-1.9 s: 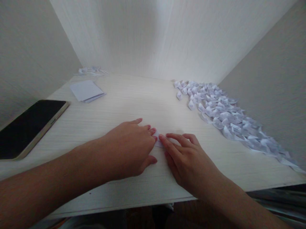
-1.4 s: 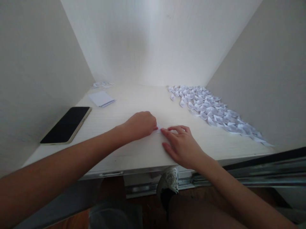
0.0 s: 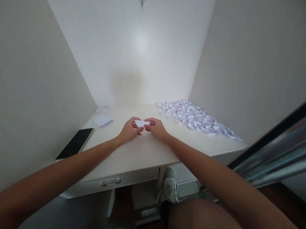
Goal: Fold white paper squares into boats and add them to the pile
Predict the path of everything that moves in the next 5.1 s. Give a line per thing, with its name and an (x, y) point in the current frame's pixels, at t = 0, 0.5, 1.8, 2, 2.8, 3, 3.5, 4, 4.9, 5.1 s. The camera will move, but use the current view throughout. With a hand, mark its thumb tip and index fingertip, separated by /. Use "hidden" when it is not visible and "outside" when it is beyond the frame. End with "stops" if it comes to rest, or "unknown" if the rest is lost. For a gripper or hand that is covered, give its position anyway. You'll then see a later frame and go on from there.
left hand: (146, 128)/(142, 121) (141, 123)/(139, 119) (143, 125)/(139, 122) (143, 125)/(140, 121) (142, 125)/(140, 123) (143, 126)/(142, 124) (141, 124)/(141, 124) (142, 124)/(139, 122) (136, 118)/(137, 121) (138, 123)/(138, 123)
right hand: (144, 126)/(144, 121) (142, 125)/(139, 120) (143, 124)/(140, 121) (143, 124)/(141, 122) (144, 128)/(139, 124) (144, 126)/(141, 126) (143, 124)/(142, 125) (141, 124)/(143, 129) stops

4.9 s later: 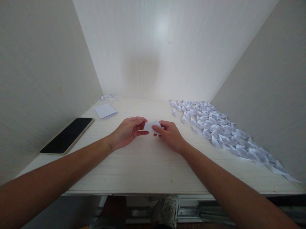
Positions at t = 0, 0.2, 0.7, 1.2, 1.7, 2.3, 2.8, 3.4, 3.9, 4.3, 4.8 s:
folded white paper: (152, 127) (150, 129) (151, 131) (150, 128) (151, 124) (152, 127) (153, 126) (153, 126) (152, 120) stops
left hand: (146, 118)/(146, 122) (147, 125)/(147, 125) (149, 131)/(147, 135) (147, 130)/(143, 133) (149, 125)/(146, 128) (148, 127)/(146, 131) (149, 127)/(147, 126) (149, 130)/(149, 128) (147, 123)/(145, 121) (147, 122)/(144, 121) (149, 124)/(146, 124)
right hand: (152, 126)/(152, 131) (151, 128)/(152, 134) (151, 130)/(154, 137) (150, 128)/(151, 131) (156, 122)/(155, 119) (155, 125)/(158, 123) (155, 126)/(159, 123) (157, 122)/(160, 123) (157, 126)/(157, 119) (156, 125)/(156, 122) (156, 121)/(157, 123)

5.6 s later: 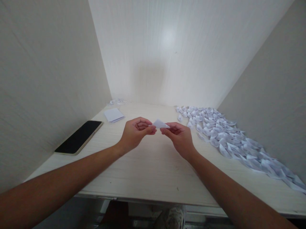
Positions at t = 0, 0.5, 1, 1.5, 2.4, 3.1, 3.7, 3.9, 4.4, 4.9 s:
folded white paper: (160, 125) (159, 124) (159, 125) (159, 133) (137, 227) (137, 174) (153, 130) (155, 130) (153, 137) (155, 138)
left hand: (157, 127)/(152, 125) (158, 127)/(153, 125) (160, 128)/(154, 124) (155, 133)/(141, 134) (116, 216)/(121, 210) (129, 169)/(125, 169) (153, 126)/(150, 122) (154, 130)/(153, 127) (150, 138)/(150, 135) (151, 136)/(152, 135)
right hand: (160, 129)/(162, 126) (164, 126)/(162, 126) (161, 127)/(161, 131) (165, 134)/(164, 146) (152, 224)/(144, 201) (146, 171)/(140, 161) (158, 131)/(156, 127) (159, 130)/(157, 126) (157, 139)/(156, 134) (158, 139)/(156, 135)

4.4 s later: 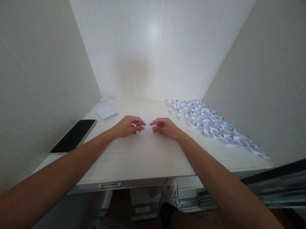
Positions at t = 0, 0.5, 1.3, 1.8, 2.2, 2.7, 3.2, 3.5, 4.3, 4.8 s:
folded white paper: (148, 128) (150, 129) (147, 133) (152, 124) (153, 111) (157, 101) (160, 100) (163, 102) (172, 117) (168, 115)
left hand: (145, 129)/(145, 126) (146, 127)/(147, 126) (144, 131)/(141, 132) (148, 121)/(146, 123) (148, 106)/(146, 112) (148, 94)/(152, 96) (151, 96)/(153, 94) (159, 99)/(158, 98) (172, 122)/(168, 120) (170, 120)/(167, 116)
right hand: (152, 129)/(151, 126) (152, 129)/(151, 126) (151, 132)/(150, 132) (160, 125)/(157, 126) (160, 109)/(158, 113) (166, 95)/(158, 98) (171, 93)/(164, 95) (171, 93)/(164, 98) (169, 106)/(170, 109) (169, 115)/(168, 113)

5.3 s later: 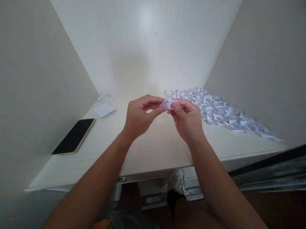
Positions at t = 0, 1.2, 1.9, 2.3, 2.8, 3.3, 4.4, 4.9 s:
folded white paper: (167, 104) (162, 110) (157, 113) (156, 110) (155, 110) (155, 112) (124, 184) hidden
left hand: (168, 108)/(165, 102) (166, 111)/(159, 107) (162, 113)/(160, 112) (159, 106)/(158, 103) (157, 107)/(155, 104) (156, 113)/(153, 105) (120, 185)/(119, 171) unknown
right hand: (172, 102)/(171, 102) (161, 114)/(164, 113) (154, 117)/(162, 119) (155, 110)/(162, 106) (153, 111)/(157, 106) (152, 120)/(160, 111) unknown

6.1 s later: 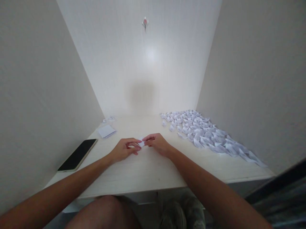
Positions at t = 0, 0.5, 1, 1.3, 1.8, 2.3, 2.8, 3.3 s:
folded white paper: (142, 144) (142, 141) (141, 141) (141, 141) (141, 138) stops
left hand: (140, 149)/(142, 143) (141, 144)/(143, 139) (141, 144)/(143, 139) (140, 144)/(143, 139) (141, 142)/(140, 139) (140, 141)/(139, 141) (140, 138)/(138, 138) (140, 139)/(139, 139)
right hand: (144, 144)/(142, 141) (142, 145)/(143, 139) (142, 144)/(143, 140) (141, 143)/(142, 140) (142, 139)/(144, 140) (142, 138)/(145, 141) stops

